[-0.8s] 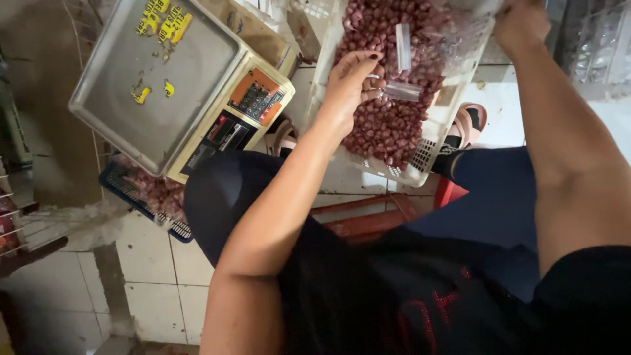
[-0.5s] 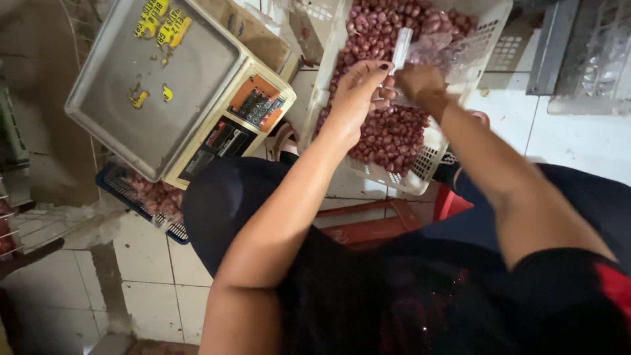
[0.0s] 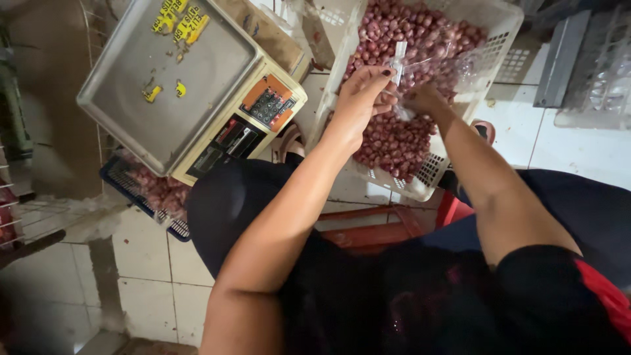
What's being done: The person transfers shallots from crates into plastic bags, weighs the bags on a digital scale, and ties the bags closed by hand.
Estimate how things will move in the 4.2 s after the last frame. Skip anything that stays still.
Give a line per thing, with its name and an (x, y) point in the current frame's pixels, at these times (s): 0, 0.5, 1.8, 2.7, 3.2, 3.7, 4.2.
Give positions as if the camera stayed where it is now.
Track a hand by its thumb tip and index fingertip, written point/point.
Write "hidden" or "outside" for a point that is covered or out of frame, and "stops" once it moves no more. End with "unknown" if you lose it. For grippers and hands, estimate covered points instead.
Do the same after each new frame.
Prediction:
clear plastic bags: (414, 74) (422, 51) (422, 41) (395, 64) (395, 74) (368, 70) (387, 68)
left hand: (385, 78)/(389, 77) (426, 59)/(429, 48) (376, 35)/(380, 36) (354, 26)/(353, 38) (371, 41)/(373, 34) (302, 20)/(308, 23) (291, 19)/(260, 0)
right hand: (402, 103)/(404, 105) (439, 70)/(437, 68) (477, 35)/(482, 33) (428, 46)/(436, 39) (424, 21)/outside (416, 90)/(408, 86) (448, 60)/(443, 51)

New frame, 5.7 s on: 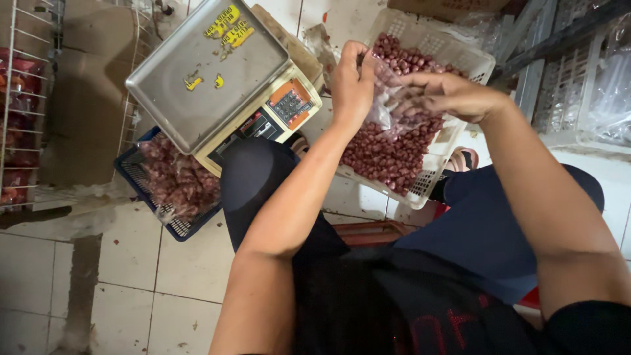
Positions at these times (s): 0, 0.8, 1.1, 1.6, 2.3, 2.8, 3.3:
clear plastic bags: (392, 99) (408, 116) (415, 108) (429, 100) (419, 99) (398, 92) (395, 103)
left hand: (371, 54)/(366, 55) (395, 74)/(405, 75) (397, 79)/(405, 88) (405, 77)/(399, 96) (411, 88)/(404, 91) (382, 67)/(384, 74) (379, 86)/(380, 84)
right hand: (418, 109)/(395, 81) (390, 68)/(405, 86) (391, 60)/(404, 76) (371, 106)/(388, 116) (433, 50)/(442, 52) (410, 85)/(419, 84) (406, 89)/(407, 90)

